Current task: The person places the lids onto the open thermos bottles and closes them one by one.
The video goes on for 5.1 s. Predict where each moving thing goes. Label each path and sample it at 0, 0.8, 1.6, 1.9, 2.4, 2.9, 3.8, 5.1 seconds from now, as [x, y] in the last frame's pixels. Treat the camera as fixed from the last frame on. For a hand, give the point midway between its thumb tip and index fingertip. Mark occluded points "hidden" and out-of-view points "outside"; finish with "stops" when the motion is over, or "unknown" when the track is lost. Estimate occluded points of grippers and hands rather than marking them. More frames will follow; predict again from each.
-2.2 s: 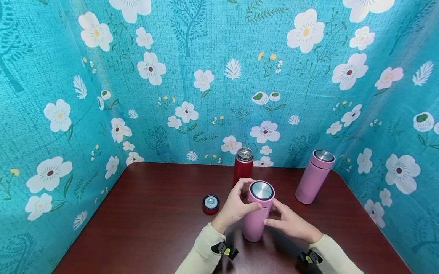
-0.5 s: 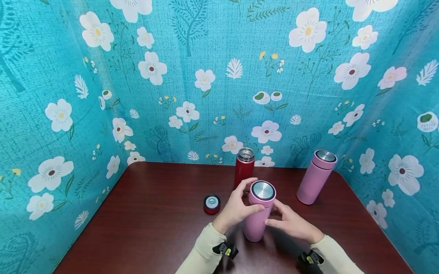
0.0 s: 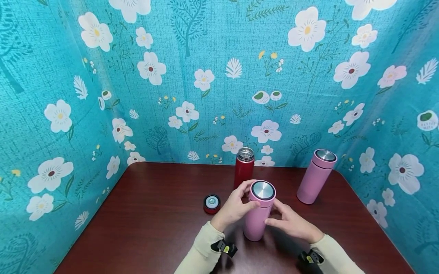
pink thermos bottle: [257, 221] [256, 220] [254, 221] [255, 221] [255, 222] [255, 222] [257, 222] [277, 189]
pink thermos lid with steel top: [263, 193] [262, 192] [261, 192] [263, 192] [261, 193] [261, 193] [263, 193] [286, 161]
left hand: [264, 192] [266, 189] [264, 192] [264, 192] [264, 192] [264, 192] [264, 191] [218, 192]
right hand: [266, 208] [266, 207] [265, 208] [265, 207] [265, 207] [265, 207] [265, 206] [287, 177]

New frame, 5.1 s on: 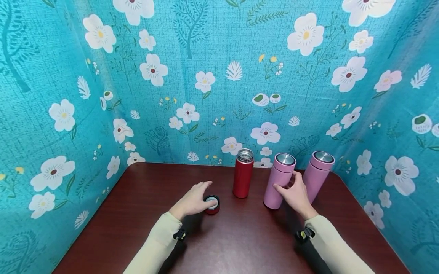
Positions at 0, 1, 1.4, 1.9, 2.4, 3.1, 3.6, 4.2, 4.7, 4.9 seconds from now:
pink thermos bottle: [276, 189] [278, 184] [281, 181] stops
red thermos bottle: [243, 174] [243, 174] [243, 174] [243, 174] [243, 174] [243, 174] [244, 174] [243, 177] [247, 185] [248, 190]
left hand: [218, 192] [211, 201] [212, 201] [217, 202] [218, 203] [217, 205] [217, 206] [216, 205] [217, 201] [219, 199]
right hand: [286, 178] [289, 178] [283, 200] [268, 187] [259, 176] [252, 166] [249, 168] [247, 172] [250, 180] [251, 187]

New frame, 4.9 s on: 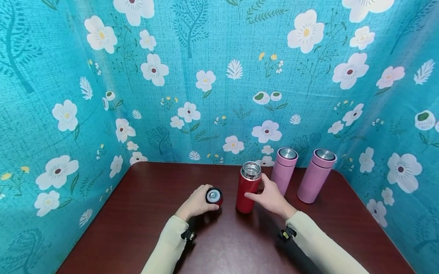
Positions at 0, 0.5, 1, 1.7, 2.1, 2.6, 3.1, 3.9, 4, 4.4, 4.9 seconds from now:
red thermos bottle: [248, 188] [249, 200] [251, 206] [250, 206] stops
red thermos lid: [214, 197] [216, 194] [220, 190] [221, 188] [222, 187] [225, 185] [230, 184] [234, 182] [234, 180] [242, 181] [250, 182]
left hand: [220, 198] [221, 193] [225, 190] [226, 187] [226, 185] [229, 183] [233, 183] [237, 181] [237, 180] [246, 180] [255, 181]
right hand: [252, 185] [254, 197] [255, 202] [255, 203] [258, 202] stops

